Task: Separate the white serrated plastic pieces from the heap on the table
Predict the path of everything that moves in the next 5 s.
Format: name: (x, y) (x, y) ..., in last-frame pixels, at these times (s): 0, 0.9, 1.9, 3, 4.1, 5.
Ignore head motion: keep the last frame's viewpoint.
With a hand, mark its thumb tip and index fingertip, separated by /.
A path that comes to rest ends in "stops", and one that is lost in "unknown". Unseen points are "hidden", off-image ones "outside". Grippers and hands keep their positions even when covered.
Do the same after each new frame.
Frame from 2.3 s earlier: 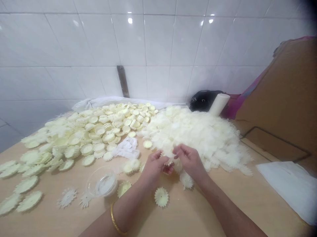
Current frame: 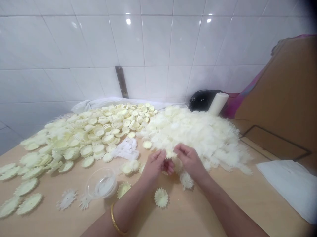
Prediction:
stack of white serrated plastic pieces: (170, 155) (166, 161) (169, 158) (165, 157) (168, 159) (162, 158)
left hand: (167, 150)/(171, 159) (170, 162)/(166, 164) (171, 163)/(169, 152) (168, 154)/(166, 159) (174, 158)/(169, 164) (167, 158)/(165, 150)
right hand: (175, 148)/(176, 157) (178, 145)/(182, 156) (185, 152)/(183, 157) (167, 153)/(168, 156) (169, 152)/(181, 161) (179, 150)/(178, 155)

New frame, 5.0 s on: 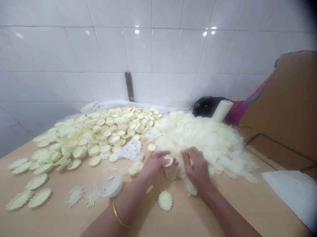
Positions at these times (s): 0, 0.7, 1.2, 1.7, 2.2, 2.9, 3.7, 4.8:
stack of white serrated plastic pieces: (167, 161) (170, 163) (173, 159) (169, 165) (176, 159) (173, 162) (167, 162) (174, 160)
left hand: (173, 161)/(170, 153) (172, 156)/(171, 153) (174, 156)/(174, 157) (172, 156)/(165, 165) (180, 158)/(177, 160) (180, 163)/(175, 166) (172, 154)/(167, 165) (174, 157)/(174, 163)
right hand: (185, 154)/(183, 159) (176, 160)/(172, 160) (181, 155)/(178, 158) (174, 162)/(173, 162) (185, 150)/(184, 160) (207, 141)/(206, 148) (192, 151)/(190, 151) (180, 158)/(177, 163)

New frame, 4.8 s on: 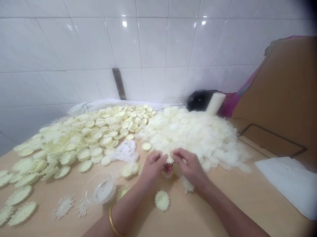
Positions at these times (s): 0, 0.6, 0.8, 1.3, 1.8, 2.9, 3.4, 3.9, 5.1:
stack of white serrated plastic pieces: (169, 159) (171, 156) (169, 159) (168, 161) (166, 165) (165, 166) (171, 162) (168, 165) (170, 168)
left hand: (168, 155)/(169, 162) (167, 155)/(168, 160) (170, 158)/(167, 156) (171, 158)/(165, 159) (173, 161)/(171, 160) (169, 155)/(171, 160) (172, 159)/(169, 167) (172, 160)/(165, 168) (172, 161)/(170, 165)
right hand: (174, 156)/(172, 161) (179, 153)/(176, 156) (175, 156)/(173, 160) (171, 158)/(172, 163) (179, 149)/(183, 159) (175, 164)/(167, 160) (176, 154)/(173, 158) (173, 163)/(173, 160) (173, 157)/(178, 160)

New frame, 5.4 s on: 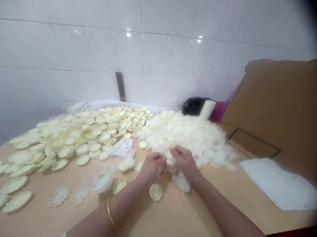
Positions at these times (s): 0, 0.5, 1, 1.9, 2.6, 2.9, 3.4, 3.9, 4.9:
stack of white serrated plastic pieces: (161, 167) (160, 163) (159, 164) (153, 160) (162, 166) (162, 164) (158, 164) (159, 159) (158, 160)
left hand: (168, 158)/(165, 162) (165, 155)/(163, 160) (166, 155)/(163, 159) (158, 151)/(155, 156) (166, 155)/(164, 161) (167, 156)/(165, 155) (160, 154)/(158, 158) (162, 159)/(160, 153) (163, 162)/(163, 159)
right hand: (171, 148)/(175, 158) (169, 155)/(167, 155) (174, 148)/(177, 156) (189, 140)/(188, 151) (170, 150)/(176, 159) (173, 147)/(183, 157) (177, 145)/(183, 155) (180, 145)/(178, 145) (178, 152)/(182, 158)

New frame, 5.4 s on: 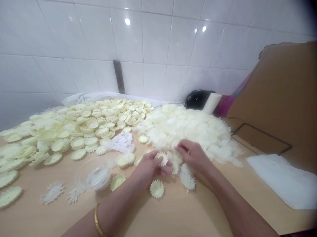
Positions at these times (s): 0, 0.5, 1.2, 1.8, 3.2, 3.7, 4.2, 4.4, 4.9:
stack of white serrated plastic pieces: (161, 159) (161, 159) (160, 166) (165, 155) (160, 166) (158, 164) (154, 155) (159, 158) (161, 157)
left hand: (165, 157)/(168, 154) (167, 156)/(167, 160) (164, 152)/(165, 163) (167, 157)/(168, 157) (166, 153)/(167, 159) (166, 153)/(159, 159) (156, 147)/(154, 145) (166, 160)/(164, 150) (167, 156)/(168, 163)
right hand: (177, 147)/(181, 154) (180, 143)/(181, 148) (162, 162)/(163, 158) (172, 146)/(169, 156) (169, 154)/(171, 162) (180, 142)/(179, 137) (173, 149)/(169, 150) (173, 150)/(169, 151) (166, 157)/(161, 152)

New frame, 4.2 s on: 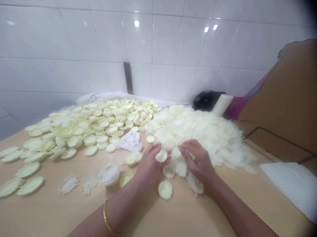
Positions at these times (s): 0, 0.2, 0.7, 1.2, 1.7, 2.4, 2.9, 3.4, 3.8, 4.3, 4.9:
stack of white serrated plastic pieces: (161, 155) (167, 158) (169, 158) (168, 165) (173, 158) (167, 158) (170, 162) (172, 160) (171, 161) (167, 157) (174, 160)
left hand: (164, 148)/(162, 145) (174, 161)/(172, 150) (175, 157)/(175, 164) (171, 153)/(173, 161) (177, 158)/(176, 162) (171, 152)/(172, 161) (169, 150)/(172, 166) (177, 157)/(176, 161) (177, 160)/(173, 163) (173, 155)/(170, 166) (174, 155)/(176, 162)
right hand: (182, 151)/(177, 151) (181, 151)/(177, 152) (175, 158)/(169, 153) (173, 158)/(170, 162) (184, 146)/(187, 156) (174, 157)/(174, 155) (176, 154)/(176, 163) (178, 151)/(181, 160) (197, 139)/(198, 134) (172, 160)/(172, 156) (178, 153)/(177, 158)

